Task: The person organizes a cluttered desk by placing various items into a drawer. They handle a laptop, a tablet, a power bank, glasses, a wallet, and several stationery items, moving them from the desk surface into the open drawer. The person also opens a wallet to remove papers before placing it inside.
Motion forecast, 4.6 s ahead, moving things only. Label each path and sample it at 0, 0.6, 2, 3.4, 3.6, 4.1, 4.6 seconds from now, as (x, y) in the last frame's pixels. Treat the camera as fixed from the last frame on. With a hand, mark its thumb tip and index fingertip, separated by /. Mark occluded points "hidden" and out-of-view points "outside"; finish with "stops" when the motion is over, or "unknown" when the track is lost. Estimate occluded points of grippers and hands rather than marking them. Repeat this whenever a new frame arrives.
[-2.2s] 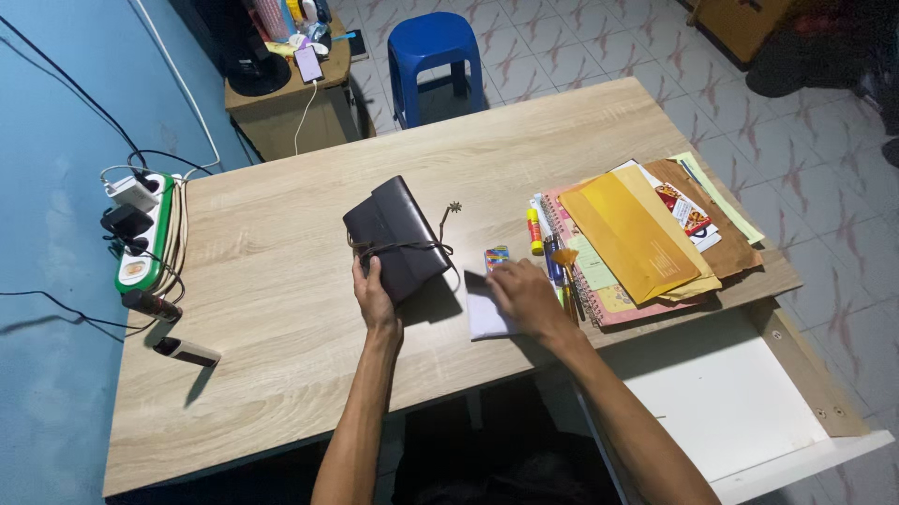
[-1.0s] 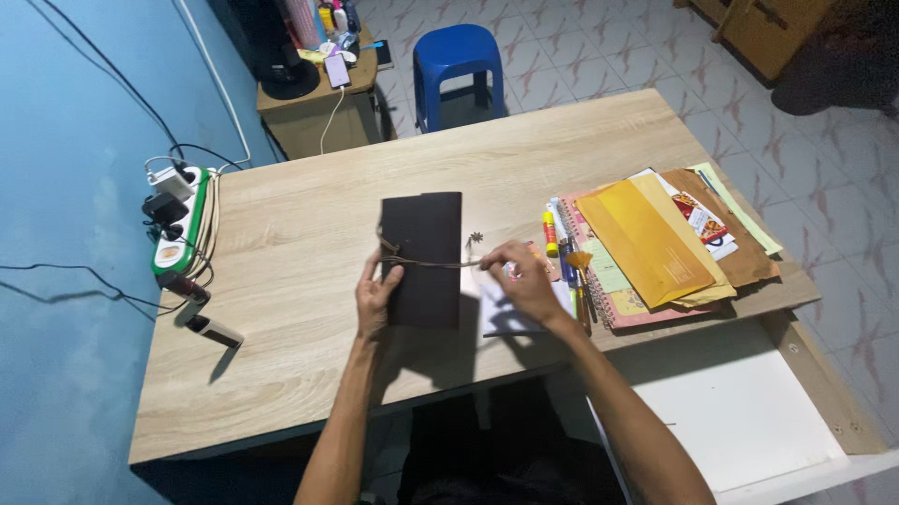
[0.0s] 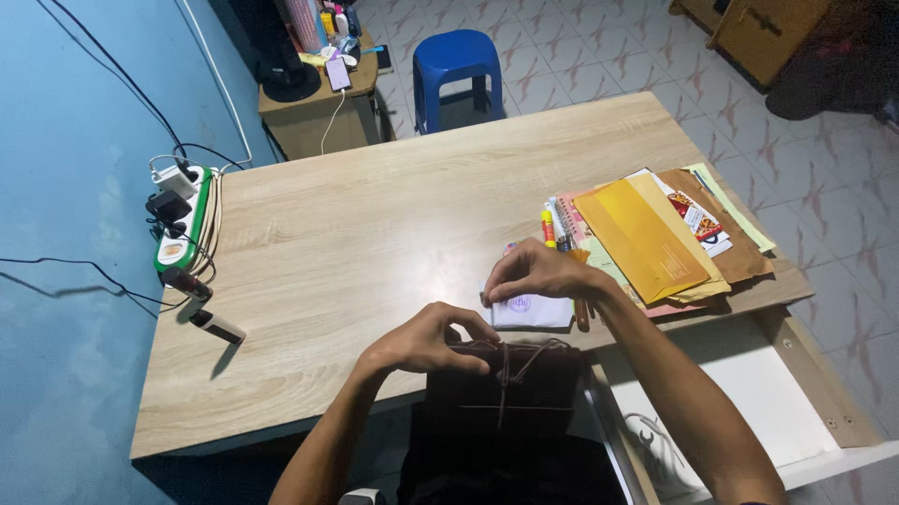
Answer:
dark brown leather journal with cord: (501, 389) (467, 339) (445, 305) (451, 312) (450, 315) (453, 312) (446, 283)
left hand: (482, 371)/(493, 343) (435, 308)/(442, 295) (416, 292)/(413, 283) (432, 295)/(426, 284) (434, 297)/(428, 286) (434, 297)/(429, 286) (410, 278)/(402, 270)
right hand: (496, 301)/(488, 299) (515, 245)/(512, 249) (477, 297)/(470, 291) (463, 316)/(468, 307) (458, 289)/(477, 295) (478, 267)/(475, 272) (508, 277)/(497, 268)

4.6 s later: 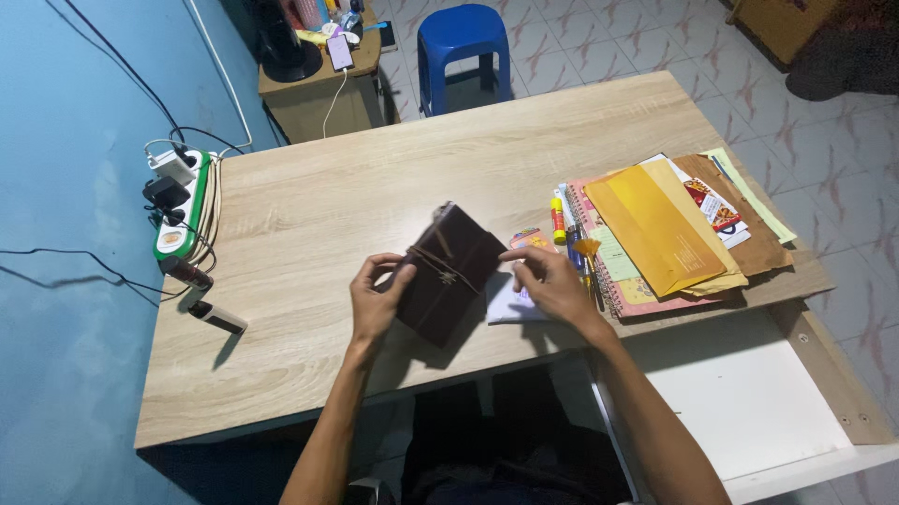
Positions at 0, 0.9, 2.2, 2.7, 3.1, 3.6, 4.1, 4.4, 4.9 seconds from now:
dark brown leather journal with cord: (448, 275) (417, 255) (417, 255) (417, 255) (420, 242) (481, 233) (491, 217) stops
white stamped envelope: (514, 299) (540, 293) (513, 248) (516, 260) (532, 262) stops
bunch of long white receipts: hidden hidden (524, 278) (547, 275) (546, 280) (539, 270) (538, 261) (512, 254) (478, 242)
small folded white paper slips: hidden hidden hidden hidden hidden (553, 275) (562, 271) (574, 267) (562, 282)
left hand: (411, 270)/(403, 261) (501, 315)/(492, 280) (457, 262)/(463, 286) (466, 283)/(467, 262) (443, 275)/(392, 234) (479, 281)/(457, 235) (524, 285)/(515, 272) (491, 267)/(489, 270) (460, 251)/(462, 256)
right hand: (513, 269)/(501, 259) (577, 291)/(563, 271) (534, 285)/(534, 293) (561, 275)/(562, 288) (559, 278)/(559, 285) (560, 283)/(558, 282) (576, 273)/(564, 270) (586, 267)/(576, 267) (561, 275)/(563, 258)

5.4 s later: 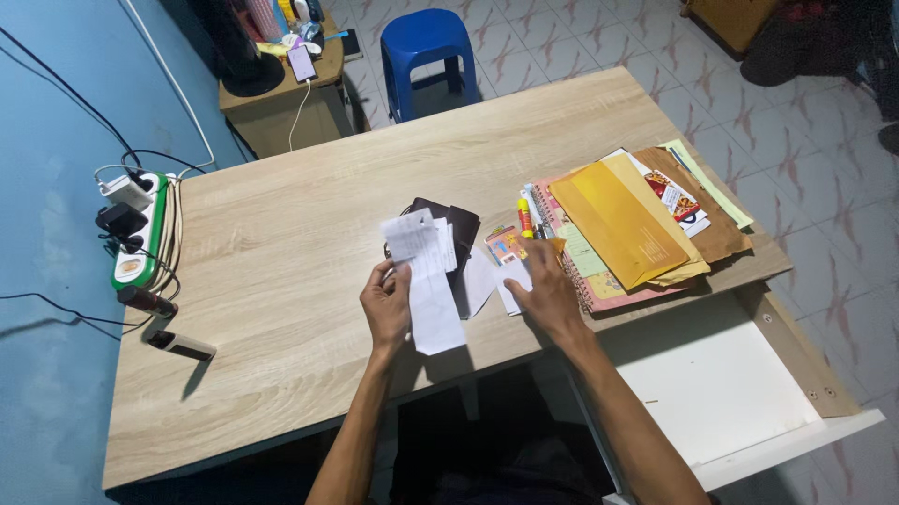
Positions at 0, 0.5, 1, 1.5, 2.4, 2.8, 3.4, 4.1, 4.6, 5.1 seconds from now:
bunch of long white receipts: (427, 281) (459, 286) (462, 288) (453, 285) (423, 283) (460, 293) (464, 290) (461, 295) (465, 283) (459, 299)
left hand: (404, 266)/(403, 259) (440, 279)/(438, 267) (445, 282)/(443, 272) (426, 273)/(431, 272) (407, 265)/(401, 267) (448, 279)/(454, 267) (457, 286)/(463, 276) (455, 280)/(459, 286) (452, 282)/(456, 289) (462, 290)/(458, 273)
right hand: (506, 282)/(517, 242) (478, 273)/(483, 262) (484, 273)/(493, 245) (477, 304)/(471, 271) (504, 262)/(503, 260) (518, 250)/(515, 253) (522, 252)/(515, 251) (494, 283)/(507, 250) (493, 301)/(491, 289) (588, 239)/(587, 236)

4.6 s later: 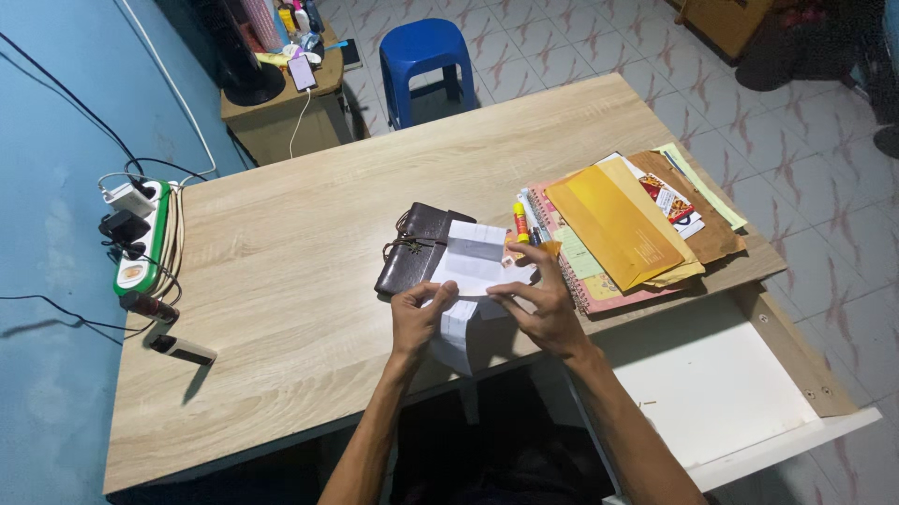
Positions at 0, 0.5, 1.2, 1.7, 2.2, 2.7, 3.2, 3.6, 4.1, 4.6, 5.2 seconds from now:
bunch of long white receipts: (465, 288) (459, 303) (485, 312) (449, 300) (437, 325) (429, 321) (427, 303) (454, 315) (446, 304) (466, 319) (518, 303)
left hand: (452, 286)/(457, 293) (462, 294)/(458, 278) (476, 299)/(485, 292) (432, 281)/(440, 270) (417, 286)/(428, 264) (411, 284)/(419, 268) (408, 283)/(431, 289) (453, 307)/(454, 302) (449, 300)/(418, 276) (465, 308)/(428, 273) (469, 299)/(452, 291)
right hand: (493, 305)/(491, 292) (586, 242)/(585, 240) (509, 254)/(511, 250) (457, 307)/(461, 308) (448, 340)/(449, 338) (451, 358)/(443, 344) (470, 351)/(458, 335) (471, 333)/(470, 324) (477, 314)/(465, 295) (480, 304)/(475, 299) (534, 285)/(525, 282)

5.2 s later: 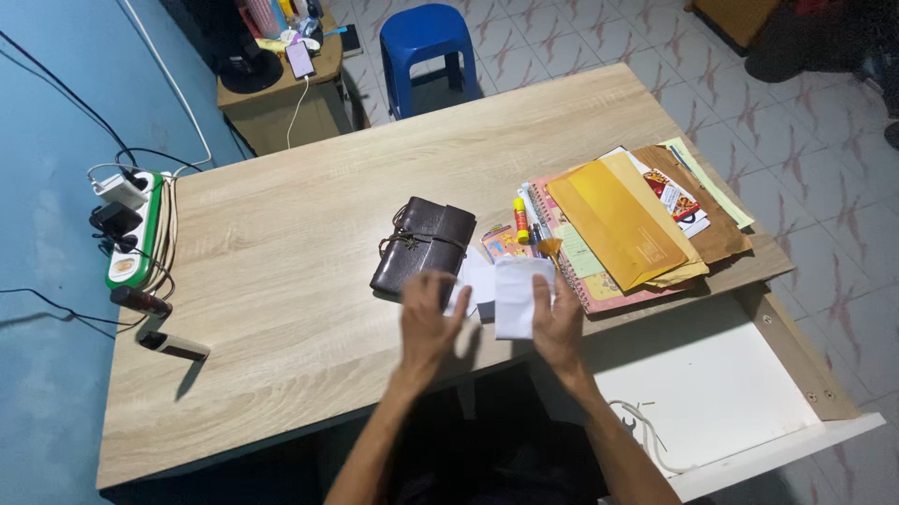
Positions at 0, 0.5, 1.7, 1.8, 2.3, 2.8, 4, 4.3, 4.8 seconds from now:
dark brown leather journal with cord: (423, 250) (425, 241) (397, 240) stops
white stamped envelope: (471, 278) (471, 278) (458, 282) (453, 284) (444, 289) (429, 306) (423, 300) (422, 299) (445, 301)
bunch of long white receipts: (521, 297) (534, 289) (503, 304) (493, 309) (489, 312) (464, 322) (453, 305) (450, 301) hidden
left hand: (472, 292)/(454, 283) (437, 280)/(406, 255) (437, 285)/(429, 281) (434, 284)/(426, 286) (441, 281)/(432, 279) (419, 290)/(411, 290) (424, 298)/(418, 297) (425, 298)/(418, 296) (445, 303)/(438, 294)
right hand: (538, 279)/(529, 276) (551, 269)/(542, 263) (515, 279)/(515, 290) (501, 283)/(507, 299) (498, 288)/(502, 304) (474, 296)/(478, 306) (461, 305)/(474, 283) (445, 294)/(456, 275) (495, 291)/(519, 272)

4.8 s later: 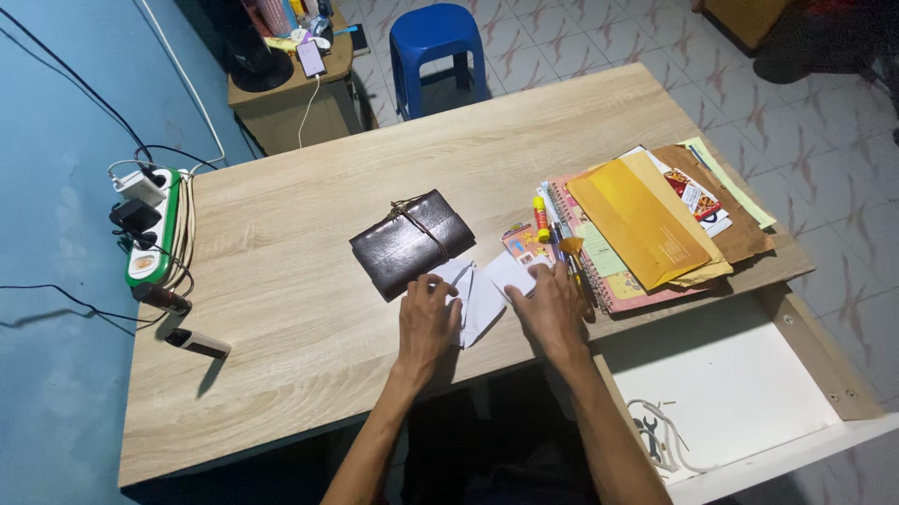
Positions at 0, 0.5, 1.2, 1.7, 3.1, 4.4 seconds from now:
small folded white paper slips: (511, 276) (527, 287) (437, 278) (494, 283) (466, 287) hidden
left hand: (460, 303)/(452, 294) (526, 323)/(504, 269) (419, 274)/(421, 266) (479, 289)/(475, 272) (439, 294)/(429, 296) (470, 318)/(443, 305)
right hand: (509, 291)/(533, 271) (524, 295)/(527, 295) (530, 292)/(536, 275) (500, 297)/(509, 263) (478, 283)/(484, 269) (536, 265)/(539, 259)

